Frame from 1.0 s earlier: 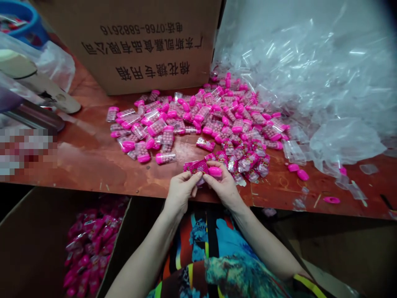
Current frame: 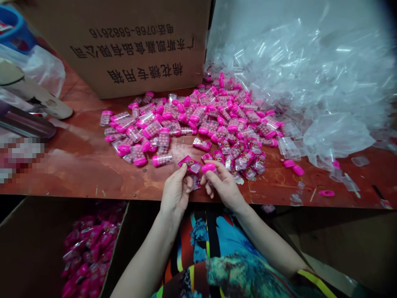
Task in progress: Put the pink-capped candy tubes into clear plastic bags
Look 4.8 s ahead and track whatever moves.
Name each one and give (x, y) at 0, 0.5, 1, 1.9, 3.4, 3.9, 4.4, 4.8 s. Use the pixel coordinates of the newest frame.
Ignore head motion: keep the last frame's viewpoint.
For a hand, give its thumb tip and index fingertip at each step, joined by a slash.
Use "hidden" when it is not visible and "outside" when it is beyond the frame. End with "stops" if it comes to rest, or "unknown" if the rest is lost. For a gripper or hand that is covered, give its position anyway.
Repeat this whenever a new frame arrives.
pink-capped candy tube: (208, 170) (204, 172) (211, 172) (205, 175) (212, 177) (207, 180) (207, 178) (201, 171)
pink printed plastic sleeve: (189, 164) (192, 164) (191, 165) (190, 164) (194, 171) (196, 170) (192, 168) (200, 170)
left hand: (190, 163)/(189, 175) (196, 167)/(198, 178) (193, 165)/(193, 175) (199, 167)/(198, 189) (191, 164)/(189, 175) (193, 165)/(197, 176) (201, 170)/(205, 186) (211, 177)/(213, 194)
right hand: (207, 171)/(205, 165) (204, 176)/(202, 162) (208, 176)/(208, 164) (204, 180)/(204, 163) (214, 176)/(211, 162) (208, 181)/(206, 165) (207, 187)/(206, 167) (211, 178)/(205, 166)

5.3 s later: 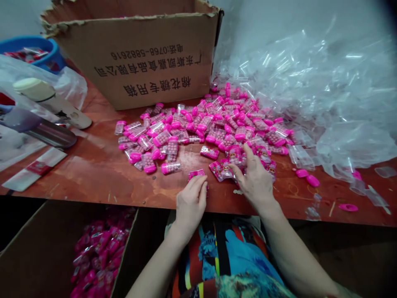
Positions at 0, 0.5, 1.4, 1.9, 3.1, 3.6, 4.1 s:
pink-capped candy tube: (171, 168) (169, 170) (218, 170) (221, 174) (221, 183) (218, 188) (217, 190)
left hand: (207, 185)/(210, 178) (198, 192)/(202, 192) (206, 187)/(208, 177) (210, 179)/(206, 189) (199, 171)/(198, 185) (212, 178)/(213, 202) (210, 178)/(212, 196)
right hand: (232, 165)/(243, 146) (169, 171)/(170, 165) (209, 175)/(215, 165) (213, 182)/(215, 169) (219, 184)/(216, 181) (213, 189)/(210, 173) (219, 191)/(210, 173)

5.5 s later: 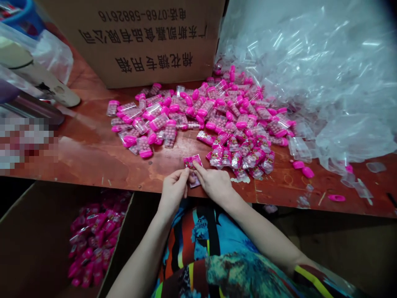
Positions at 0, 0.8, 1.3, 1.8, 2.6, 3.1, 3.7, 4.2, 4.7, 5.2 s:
pink printed plastic sleeve: (193, 164) (197, 162) (196, 160) (167, 161) (190, 142) (204, 141) (208, 142) (201, 143) (205, 148) (207, 152)
pink-capped candy tube: hidden hidden hidden (172, 122) (219, 148) (220, 152) (218, 157) (216, 157) (214, 156) (209, 153)
left hand: (190, 168)/(193, 177) (204, 167)/(200, 180) (194, 161)/(191, 171) (165, 158)/(165, 166) (187, 141)/(183, 148) (203, 140)/(200, 147) (211, 144)/(209, 152) (212, 149)/(211, 162) (215, 152)/(215, 166) (219, 156)/(220, 176)
right hand: (195, 175)/(192, 164) (204, 165)/(202, 157) (203, 158)/(196, 152) (166, 125)/(172, 117) (224, 137)/(214, 141) (217, 152)/(221, 146) (210, 161)/(216, 148) (218, 162)/(217, 149) (217, 162)/(213, 149) (217, 156)/(209, 149)

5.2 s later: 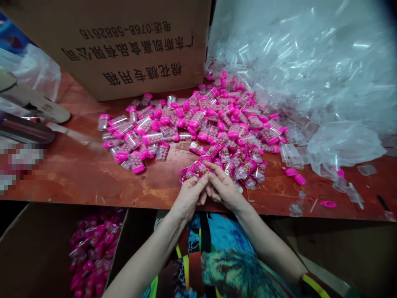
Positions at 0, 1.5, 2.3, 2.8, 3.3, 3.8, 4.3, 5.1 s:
pink-capped candy tube: hidden (189, 162) (201, 167) (205, 161) (198, 177) (200, 180) (195, 179) (193, 179)
pink printed plastic sleeve: hidden (174, 176) (185, 168) (186, 173) (183, 170) (186, 171) (183, 167) (180, 166)
left hand: (210, 175)/(213, 194) (180, 175)/(178, 167) (192, 174)/(192, 174) (187, 167)/(187, 170) (182, 163)/(182, 166) (201, 175)/(201, 177) (194, 171)/(197, 172) (192, 170)/(196, 173)
right hand: (209, 174)/(202, 163) (179, 169)/(186, 151) (192, 176)/(194, 160) (198, 165)/(202, 158) (194, 183)/(195, 168) (194, 186)/(191, 168) (197, 184)/(196, 166) (196, 186)/(197, 162)

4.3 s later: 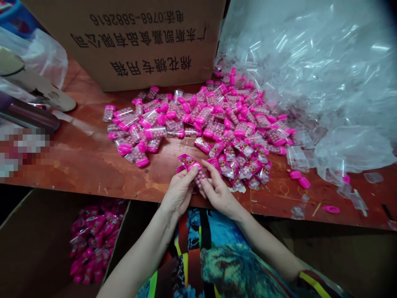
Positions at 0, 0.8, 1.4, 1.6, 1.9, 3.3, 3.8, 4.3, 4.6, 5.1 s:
pink-capped candy tube: (199, 175) (198, 174) (195, 167) (197, 167) (214, 160) hidden hidden hidden hidden hidden
pink printed plastic sleeve: (187, 162) (185, 160) (194, 165) (196, 167) (213, 160) hidden hidden hidden hidden hidden
pink-capped candy tube: hidden hidden hidden hidden hidden (177, 142) (194, 148) (204, 158) (207, 162) (210, 165)
pink printed plastic sleeve: hidden hidden hidden hidden (182, 170) (158, 168) (171, 159) (185, 162) (189, 161) (195, 162)
left hand: (199, 166)/(201, 168) (197, 165)/(201, 169) (199, 169)/(201, 180) (206, 173)/(207, 190) (203, 173)/(210, 178) (164, 173)/(168, 168) (176, 172)/(180, 162) (192, 167)/(192, 161) (195, 165)/(195, 168) (197, 165)/(196, 172)
right hand: (201, 180)/(200, 162) (200, 182)/(201, 158) (202, 174)/(200, 160) (202, 172)/(198, 161) (220, 167)/(219, 152) (172, 146)/(178, 135) (184, 148)/(183, 144) (193, 166)/(195, 152) (195, 166)/(198, 156) (201, 167)/(203, 159)

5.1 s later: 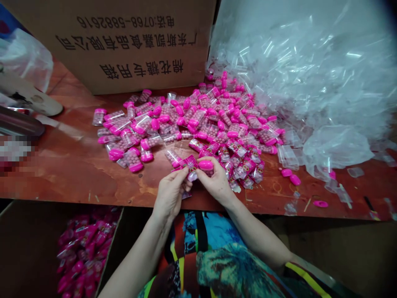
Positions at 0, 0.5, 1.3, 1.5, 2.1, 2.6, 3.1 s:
pink-capped candy tube: (205, 167) (205, 165) (208, 166) (202, 172) (197, 176) (196, 177) (194, 179)
pink printed plastic sleeve: (190, 165) (188, 162) (183, 169) stops
left hand: (192, 168)/(192, 175) (190, 167)/(189, 173) (186, 165)/(183, 175) (184, 162)/(182, 173) (197, 170)/(196, 186) (193, 170)/(196, 181) (192, 171)/(194, 186)
right hand: (196, 170)/(198, 162) (195, 170)/(199, 158) (203, 165)/(205, 161) (200, 173)/(201, 167) (194, 178)/(191, 164) (197, 180)/(195, 165) (197, 178)/(197, 163)

